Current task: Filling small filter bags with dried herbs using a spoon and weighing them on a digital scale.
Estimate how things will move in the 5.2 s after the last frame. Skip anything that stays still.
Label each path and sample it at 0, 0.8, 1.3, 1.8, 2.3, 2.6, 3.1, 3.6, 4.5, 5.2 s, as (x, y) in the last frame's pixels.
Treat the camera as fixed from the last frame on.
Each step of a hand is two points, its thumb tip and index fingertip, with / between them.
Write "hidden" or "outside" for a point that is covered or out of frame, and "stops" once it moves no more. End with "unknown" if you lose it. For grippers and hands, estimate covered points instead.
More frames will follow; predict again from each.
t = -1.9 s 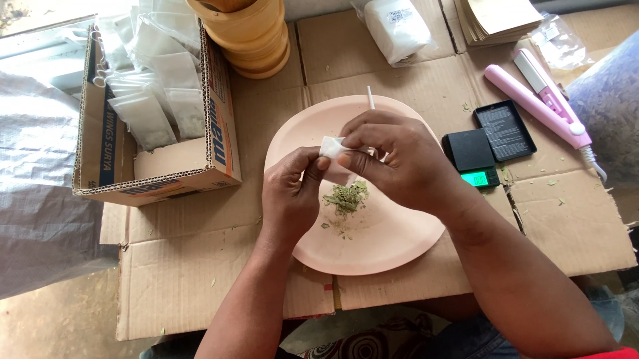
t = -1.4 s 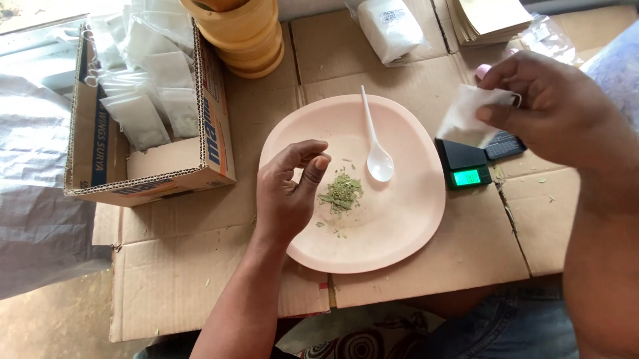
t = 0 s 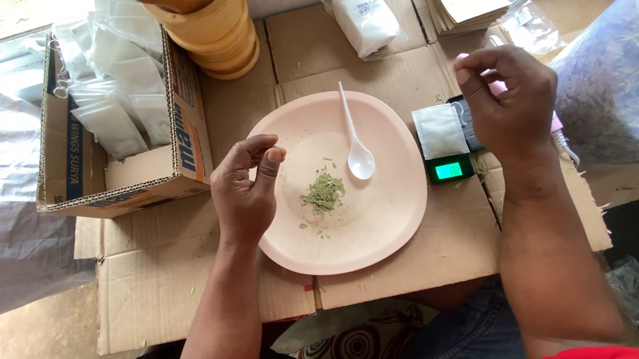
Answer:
white filter bag with herbs: (440, 131) (440, 131) (440, 131) (439, 135) (401, 110) (308, 145) (285, 149) (287, 145) (287, 164) (293, 169)
left hand: (276, 150)/(275, 141) (279, 151)/(276, 142) (279, 151)/(278, 143) (281, 152)/(279, 143) (299, 169)/(291, 140) (317, 194)/(295, 132) (288, 161)/(274, 134) (286, 164)/(263, 129) (281, 157)/(285, 152) (283, 160)/(291, 153)
right hand: (461, 65)/(464, 63) (458, 76)/(459, 72) (439, 104)/(429, 97) (441, 103)/(428, 97) (418, 90)/(414, 73) (324, 121)/(320, 112) (309, 139)/(324, 137) (322, 140)/(336, 150) (306, 155)/(300, 145) (311, 149)/(307, 141)

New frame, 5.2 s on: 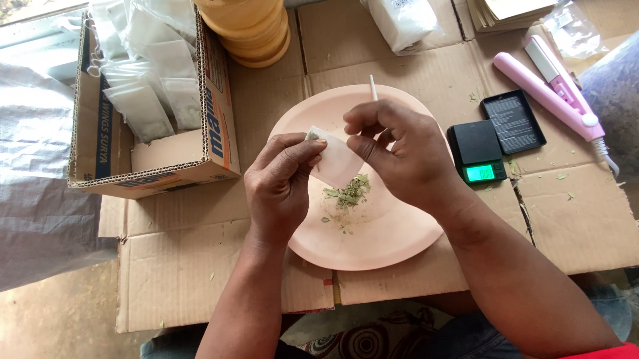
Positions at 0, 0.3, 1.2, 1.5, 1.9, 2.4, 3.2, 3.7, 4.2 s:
white filter bag with herbs: (334, 159) (333, 165) (333, 163) (328, 153) (334, 129) (345, 156) (375, 134) (479, 122) (470, 127)
left hand: (318, 150)/(326, 144) (324, 151)/(330, 147) (321, 149)/(328, 145) (308, 140)/(312, 134) (313, 145)/(308, 140) (348, 163)/(332, 135) (346, 164)/(329, 131) (328, 154)/(322, 132) (330, 154)/(324, 133)
right hand: (345, 141)/(342, 133) (335, 159)/(334, 153) (341, 156)/(344, 145) (344, 147)/(349, 129) (358, 128)/(365, 92) (341, 146)/(340, 134) (385, 126)/(386, 99) (491, 99)/(487, 83) (484, 102)/(480, 78)

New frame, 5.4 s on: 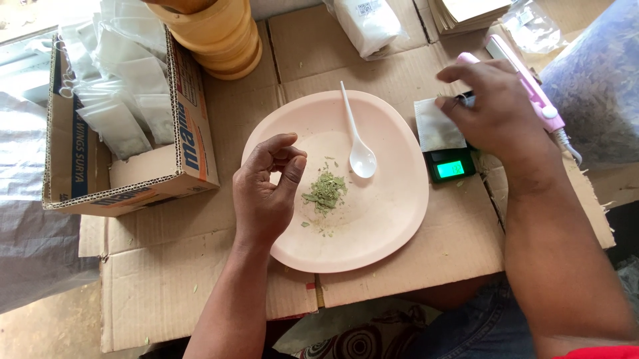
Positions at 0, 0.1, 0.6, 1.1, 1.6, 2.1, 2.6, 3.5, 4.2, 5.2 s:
white filter bag with herbs: (438, 125) (438, 125) (441, 126) (325, 146) (300, 143) (299, 151) (293, 158) stops
left hand: (300, 159)/(295, 139) (300, 159)/(295, 139) (300, 159)/(295, 139) (319, 191)/(301, 129) (300, 163)/(284, 134) (285, 155)/(281, 135) (290, 161)/(264, 127) (294, 156)/(266, 124) (289, 155)/(258, 123) (291, 156)/(259, 123)
right hand: (441, 101)/(442, 75) (435, 106)/(434, 87) (446, 96)/(440, 86) (325, 135)/(327, 118) (314, 129)/(333, 128) (303, 146)/(303, 123) (301, 151)/(303, 148) (298, 147)/(298, 147) (305, 147)/(303, 146) (308, 152)/(308, 151)

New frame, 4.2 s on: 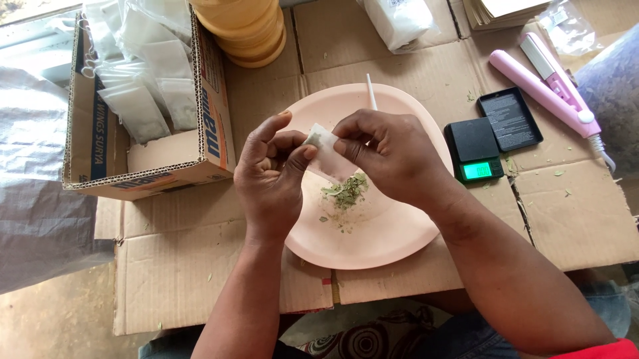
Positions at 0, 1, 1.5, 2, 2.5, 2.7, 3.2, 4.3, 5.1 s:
white filter bag with herbs: (326, 151) (325, 151) (324, 148) (324, 148) (324, 150) (325, 150) (324, 152) (338, 165) (326, 139)
left hand: (315, 147)/(287, 113) (318, 148)/(287, 113) (306, 142)/(276, 110) (307, 143)/(277, 111) (307, 143)/(277, 111) (306, 143)/(278, 110) (308, 144)/(279, 111) (337, 171)/(329, 122) (312, 144)/(318, 136)
right hand: (334, 139)/(332, 139) (336, 145)/(335, 144) (339, 141)/(339, 138) (339, 151)/(335, 124) (337, 159)/(330, 135) (340, 157)/(335, 140) (332, 159)/(331, 133) (348, 152)/(341, 127) (341, 139)/(343, 125)

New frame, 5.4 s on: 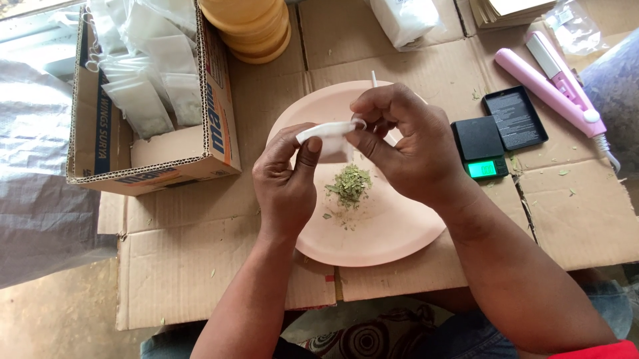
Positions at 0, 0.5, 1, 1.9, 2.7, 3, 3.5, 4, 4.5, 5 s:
white filter bag with herbs: (330, 141) (333, 141) (342, 154) (490, 126) (481, 119) stops
left hand: (317, 139)/(321, 131) (321, 142)/(329, 140) (330, 147)/(332, 136) (340, 154)/(335, 129) stops
right hand: (348, 133)/(360, 110) (351, 134)/(357, 106) (350, 136)/(347, 120) (499, 98)/(492, 77) (500, 56)/(502, 49) (494, 61)/(497, 55) (490, 66)/(488, 62) (484, 83)/(483, 70) (481, 87)/(481, 71) (487, 89)/(477, 80)

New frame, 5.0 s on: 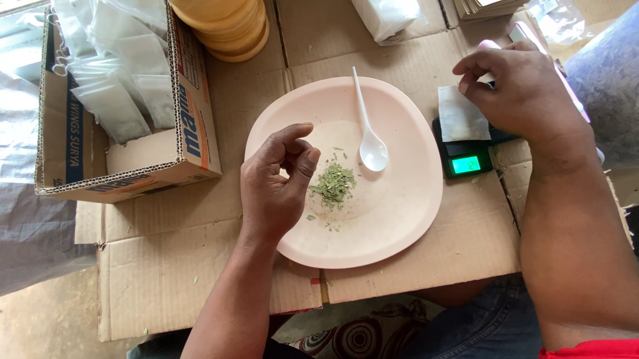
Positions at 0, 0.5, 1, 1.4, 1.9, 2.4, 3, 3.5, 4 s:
white filter bag with herbs: (462, 114) (433, 76) (293, 145) (305, 154) (298, 160) (289, 163) (316, 208) (313, 205) (297, 179)
white plastic spoon: (367, 129) (367, 129) (367, 129) (367, 129) (369, 133) (361, 119) (368, 150) (360, 164) (375, 147)
left hand: (314, 152)/(311, 129) (315, 152)/(308, 127) (315, 154)/(281, 113) (305, 152)/(288, 130) (296, 157)/(286, 136) (288, 160)/(280, 138) (314, 201)/(324, 188) (314, 201)/(320, 187) (299, 173)/(301, 157)
right hand: (470, 82)/(459, 72) (455, 62)/(459, 47) (298, 126)/(305, 115) (351, 81)/(346, 75) (369, 109)/(359, 104) (391, 102)/(380, 97) (394, 137)/(387, 133) (388, 151)/(378, 147) (410, 142)/(399, 130)

